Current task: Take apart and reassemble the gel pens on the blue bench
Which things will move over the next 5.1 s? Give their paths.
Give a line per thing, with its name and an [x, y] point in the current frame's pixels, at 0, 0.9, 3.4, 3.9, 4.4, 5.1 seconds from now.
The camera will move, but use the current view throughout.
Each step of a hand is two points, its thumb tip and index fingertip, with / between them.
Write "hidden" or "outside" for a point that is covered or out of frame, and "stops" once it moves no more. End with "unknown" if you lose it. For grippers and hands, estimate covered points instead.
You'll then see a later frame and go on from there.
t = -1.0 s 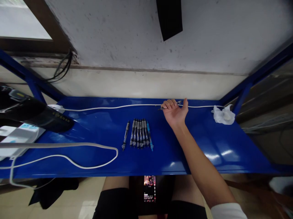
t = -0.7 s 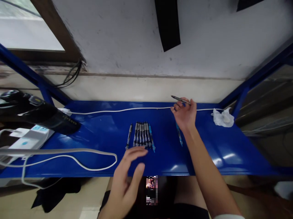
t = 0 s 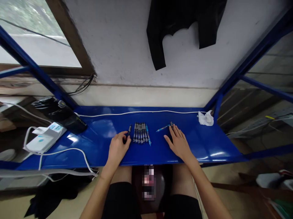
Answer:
black gel pen with grey grip: [173, 127] [166, 123] hidden hidden hidden [161, 119]
light blue gel pen: [164, 128] [163, 122] hidden hidden hidden hidden
black gel pen with grey grip: [129, 132] [126, 130] [154, 108] [156, 107] [154, 107] [146, 111]
right hand: [165, 136]/[170, 126] [165, 130]/[164, 122] [153, 104]/[152, 111] [153, 105]/[156, 108] [155, 104]/[153, 108] [146, 109]/[145, 116]

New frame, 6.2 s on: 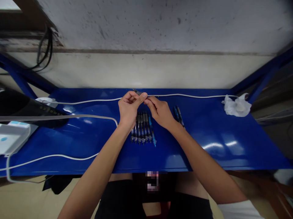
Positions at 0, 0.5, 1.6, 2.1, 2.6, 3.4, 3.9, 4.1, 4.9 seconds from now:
black gel pen with grey grip: [145, 97] [144, 97] [148, 98] [147, 98] [133, 91] [136, 92] [140, 94] [136, 93] [134, 92]
left hand: [147, 93]/[142, 97] [145, 93]/[141, 95] [149, 95]/[145, 98] [147, 93]/[141, 101] [126, 85]/[127, 93] [125, 85]/[129, 92] [135, 87]/[137, 90] [123, 87]/[125, 90] [126, 85]/[129, 86]
right hand: [146, 101]/[144, 104] [147, 102]/[145, 103] [149, 101]/[148, 100] [148, 101]/[148, 102] [151, 99]/[149, 100] [151, 99]/[148, 100] [148, 101]/[149, 98] [148, 100]/[152, 95] [148, 100]/[149, 100]

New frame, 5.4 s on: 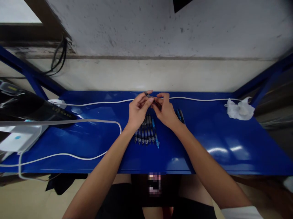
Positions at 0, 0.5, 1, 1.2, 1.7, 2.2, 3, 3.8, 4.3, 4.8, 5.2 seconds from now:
black gel pen with grey grip: [152, 99] [142, 95] [150, 100] [151, 99] [154, 101] [154, 101] [156, 101] [156, 102] stops
left hand: [154, 99]/[153, 92] [148, 97]/[149, 92] [152, 103]/[156, 100] [152, 103]/[157, 100] [155, 106]/[153, 104] [155, 105]/[153, 103] [157, 106]/[154, 103] [155, 105]/[155, 106] [157, 107]/[156, 106] [155, 104]/[154, 107] [159, 107]/[154, 108]
right hand: [151, 104]/[155, 96] [156, 118]/[160, 102] [162, 179]/[162, 177] [161, 178]/[160, 179] [162, 180]/[161, 180] [161, 182]/[162, 180] [161, 181]/[161, 180] [160, 188]/[162, 181] [157, 180]/[162, 176] [159, 179]/[161, 176] [157, 181]/[161, 178]

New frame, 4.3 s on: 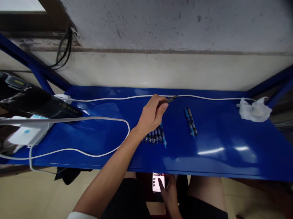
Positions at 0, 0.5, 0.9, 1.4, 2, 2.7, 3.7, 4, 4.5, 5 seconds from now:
black gel pen with grey grip: [167, 101] [166, 100] [166, 102] [162, 97] [157, 96] [162, 99] [199, 99] [200, 104] [213, 102] [213, 120]
left hand: [168, 106]/[167, 104] [166, 103]/[164, 106] [170, 106]/[164, 107] [164, 98]/[167, 105] [159, 92]/[160, 100] [164, 96]/[165, 98] [112, 80]/[117, 83] [82, 75]/[87, 79] [139, 98]/[135, 105] [149, 120]/[140, 122]
right hand: [161, 178]/[165, 173] [163, 176]/[165, 174] [161, 178]/[165, 175] [175, 189]/[171, 185] [161, 101]/[160, 108] [167, 102]/[163, 107] [214, 85]/[205, 100] [221, 93]/[211, 106] [237, 86]/[222, 104] [212, 123]/[206, 114]

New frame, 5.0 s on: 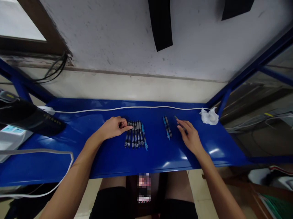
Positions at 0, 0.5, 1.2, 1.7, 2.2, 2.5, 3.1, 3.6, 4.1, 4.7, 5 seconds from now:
black gel pen with grey grip: [180, 124] [169, 126] [166, 121] stops
black gel pen with grey grip: [127, 135] [124, 133] [128, 111] [147, 104] [141, 107] [140, 107] [139, 109] [138, 110] [141, 108] [139, 109] [139, 109]
left hand: [132, 127]/[125, 129] [128, 129]/[125, 129] [128, 114]/[128, 113] [131, 107]/[133, 104] [141, 105]/[144, 104] [141, 106]/[142, 105] [142, 108]/[138, 112] [139, 106]/[139, 107] [140, 107]/[140, 104] [140, 107]/[137, 107] [139, 106]/[135, 109]
right hand: [180, 126]/[176, 120] [170, 132]/[167, 124] [133, 111]/[134, 115] [148, 104]/[146, 110] [141, 108]/[141, 117] [141, 110]/[141, 118] [140, 113]/[140, 116] [140, 114]/[140, 116] [142, 112]/[142, 116] [141, 113]/[141, 116] [140, 114]/[138, 114]

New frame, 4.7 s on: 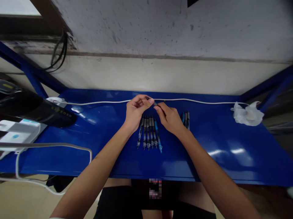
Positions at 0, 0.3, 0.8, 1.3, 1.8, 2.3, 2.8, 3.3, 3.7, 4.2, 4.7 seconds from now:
black gel pen with grey grip: [153, 103] [152, 103] [150, 106] [151, 102] [134, 95] [139, 97] [139, 95] [140, 96] [142, 97] [146, 98] [145, 98]
left hand: [154, 100]/[150, 101] [153, 99]/[148, 103] [154, 98]/[142, 109] [151, 98]/[148, 101] [124, 85]/[126, 91] [134, 88]/[136, 93] [131, 87]/[132, 90] [133, 87]/[134, 91] [133, 88]/[134, 91] [149, 97]/[145, 93] [145, 95]/[141, 92]
right hand: [155, 108]/[155, 112] [154, 110]/[151, 108] [152, 111]/[151, 109] [155, 108]/[154, 108] [157, 108]/[155, 109] [156, 108]/[155, 109] [156, 108]/[155, 109] [156, 108]/[155, 109] [156, 107]/[155, 108] [156, 107]/[154, 106] [155, 107]/[157, 106]

